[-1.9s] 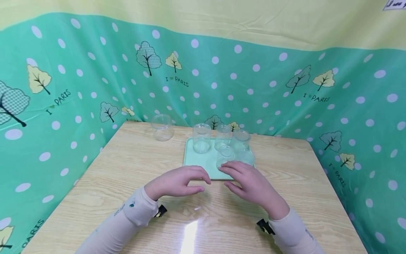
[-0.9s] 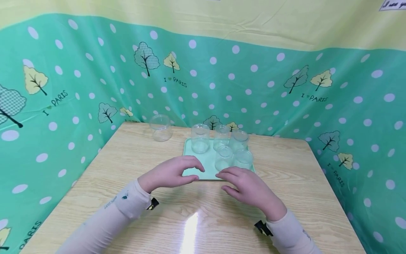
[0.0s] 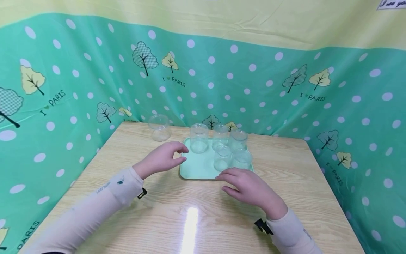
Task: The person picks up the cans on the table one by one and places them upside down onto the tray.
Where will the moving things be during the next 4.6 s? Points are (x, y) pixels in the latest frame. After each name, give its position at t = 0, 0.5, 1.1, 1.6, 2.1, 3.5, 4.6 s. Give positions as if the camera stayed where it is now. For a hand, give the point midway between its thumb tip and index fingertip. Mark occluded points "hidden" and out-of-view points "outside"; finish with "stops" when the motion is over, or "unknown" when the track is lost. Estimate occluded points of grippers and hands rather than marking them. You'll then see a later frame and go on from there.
left hand: (184, 157) (179, 147) (175, 140) (170, 131) (167, 125) (168, 118) (166, 121)

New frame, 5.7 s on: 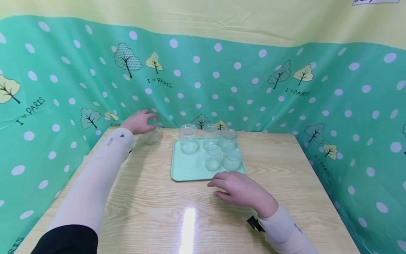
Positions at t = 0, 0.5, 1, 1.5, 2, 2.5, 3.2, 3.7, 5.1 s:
clear plastic can: (148, 131) (149, 131) (148, 128) (146, 126) (146, 125) (151, 127) (161, 132) (167, 136) (178, 151)
left hand: (154, 122) (152, 121) (146, 119) (141, 118) (137, 118) (140, 120) (145, 125) (150, 130) (159, 147)

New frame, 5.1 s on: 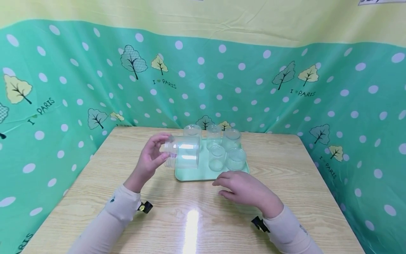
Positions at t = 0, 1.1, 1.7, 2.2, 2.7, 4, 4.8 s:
clear plastic can: (182, 151) (190, 158) (195, 164) (200, 167) stops
left hand: (164, 147) (172, 153) (178, 159) (183, 163) stops
right hand: (214, 191) (217, 171) (217, 165) (215, 169) (214, 170) stops

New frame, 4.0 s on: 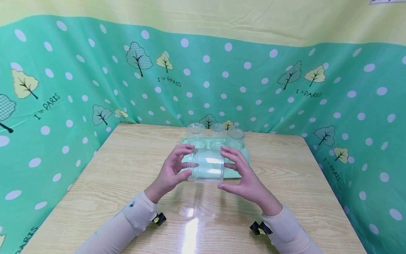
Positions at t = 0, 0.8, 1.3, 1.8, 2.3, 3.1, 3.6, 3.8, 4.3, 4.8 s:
clear plastic can: (207, 166) (206, 165) (206, 165) (205, 165) (206, 163) (208, 154) (206, 152) (205, 150) (203, 147) (199, 147)
left hand: (189, 162) (188, 161) (189, 162) (188, 161) (183, 156) (176, 154) (180, 163) (184, 171) (198, 192) (206, 209)
right hand: (218, 171) (217, 172) (218, 172) (217, 171) (218, 170) (219, 159) (216, 155) (213, 152) (205, 148) (198, 145)

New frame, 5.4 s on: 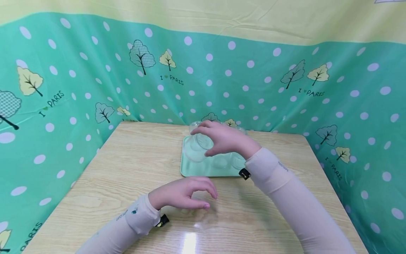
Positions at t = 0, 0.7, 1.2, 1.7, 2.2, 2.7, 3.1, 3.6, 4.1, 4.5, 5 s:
clear plastic can: (199, 147) (196, 150) (196, 154) stops
right hand: (196, 145) (194, 147) (193, 150) (191, 152) (191, 154) stops

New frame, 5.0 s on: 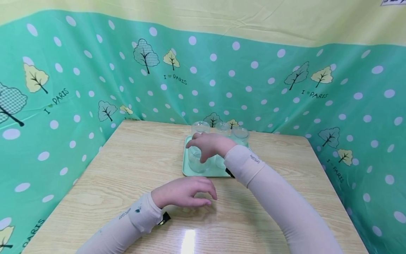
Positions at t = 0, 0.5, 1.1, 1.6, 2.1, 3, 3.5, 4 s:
left hand: (211, 204) (211, 204) (211, 204) (210, 202) (209, 202) (208, 201) (206, 196) (205, 193)
right hand: (192, 155) (191, 155) (191, 153) (192, 154) (195, 156) (199, 163) (202, 167) (205, 172)

